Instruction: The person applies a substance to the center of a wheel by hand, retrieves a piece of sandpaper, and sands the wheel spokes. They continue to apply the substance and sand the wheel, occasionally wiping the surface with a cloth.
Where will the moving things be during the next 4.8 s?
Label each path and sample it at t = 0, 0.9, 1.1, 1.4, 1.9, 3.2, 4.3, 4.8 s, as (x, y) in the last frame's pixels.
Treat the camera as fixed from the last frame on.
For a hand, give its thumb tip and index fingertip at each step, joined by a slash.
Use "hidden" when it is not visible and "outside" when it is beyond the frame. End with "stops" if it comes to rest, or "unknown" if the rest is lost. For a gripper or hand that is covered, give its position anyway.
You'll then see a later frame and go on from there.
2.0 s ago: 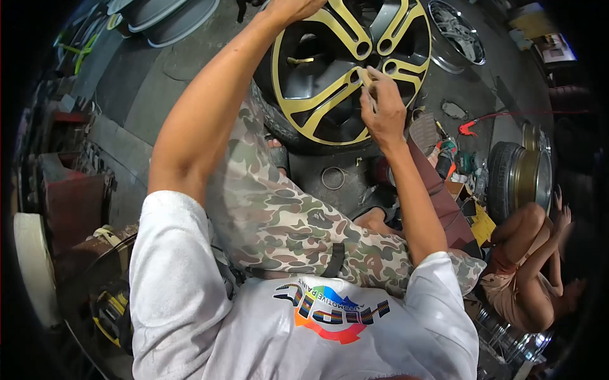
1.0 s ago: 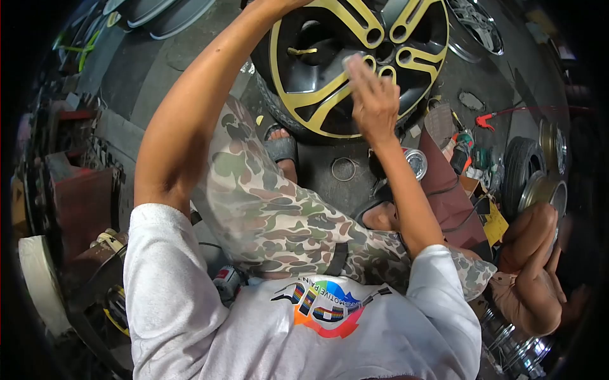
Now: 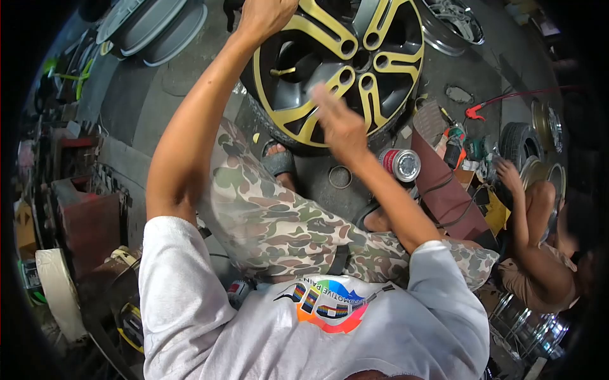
small folded piece of sandpaper: (318, 92) (323, 82) (337, 71) (321, 86) (326, 80) (314, 81) (279, 109) (309, 100)
right hand: (324, 111)/(316, 93) (326, 99)/(323, 80) (337, 89)/(335, 72) (324, 106)/(320, 84) (329, 101)/(324, 82) (317, 105)/(313, 84) (284, 132)/(283, 111) (303, 126)/(302, 104)

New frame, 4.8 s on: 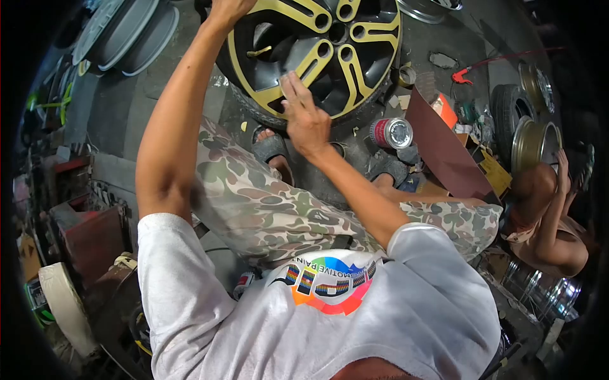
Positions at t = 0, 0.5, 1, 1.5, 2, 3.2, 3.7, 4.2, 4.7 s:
small folded piece of sandpaper: (286, 79) (277, 85) (299, 50) (307, 42) (329, 43) (327, 43) (328, 44) (327, 41) (316, 39)
right hand: (284, 105)/(280, 84) (292, 103)/(280, 85) (299, 81)/(288, 64) (312, 62)/(305, 45) (333, 56)/(329, 44) (333, 59)/(329, 43) (337, 60)/(332, 45) (333, 57)/(328, 41) (325, 61)/(314, 41)

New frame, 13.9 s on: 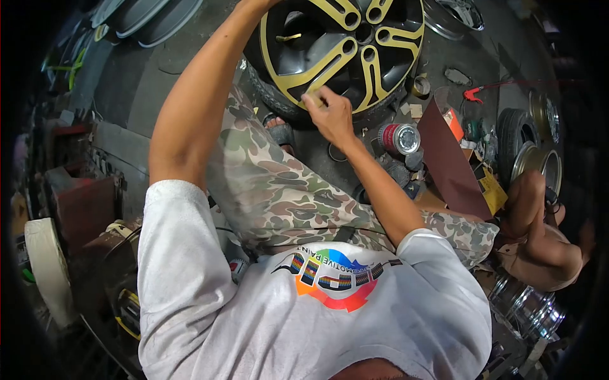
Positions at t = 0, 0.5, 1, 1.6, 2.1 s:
small folded piece of sandpaper: (307, 99) (352, 118) (350, 111) (373, 106) (412, 56)
left hand: outside outside (340, 90)/(337, 55) (402, 72)/(386, 66) (297, 11)/(268, 27)
right hand: (305, 97)/(317, 100) (349, 116)/(352, 122) (345, 116)/(348, 108) (366, 109)/(371, 104) (411, 64)/(410, 59)

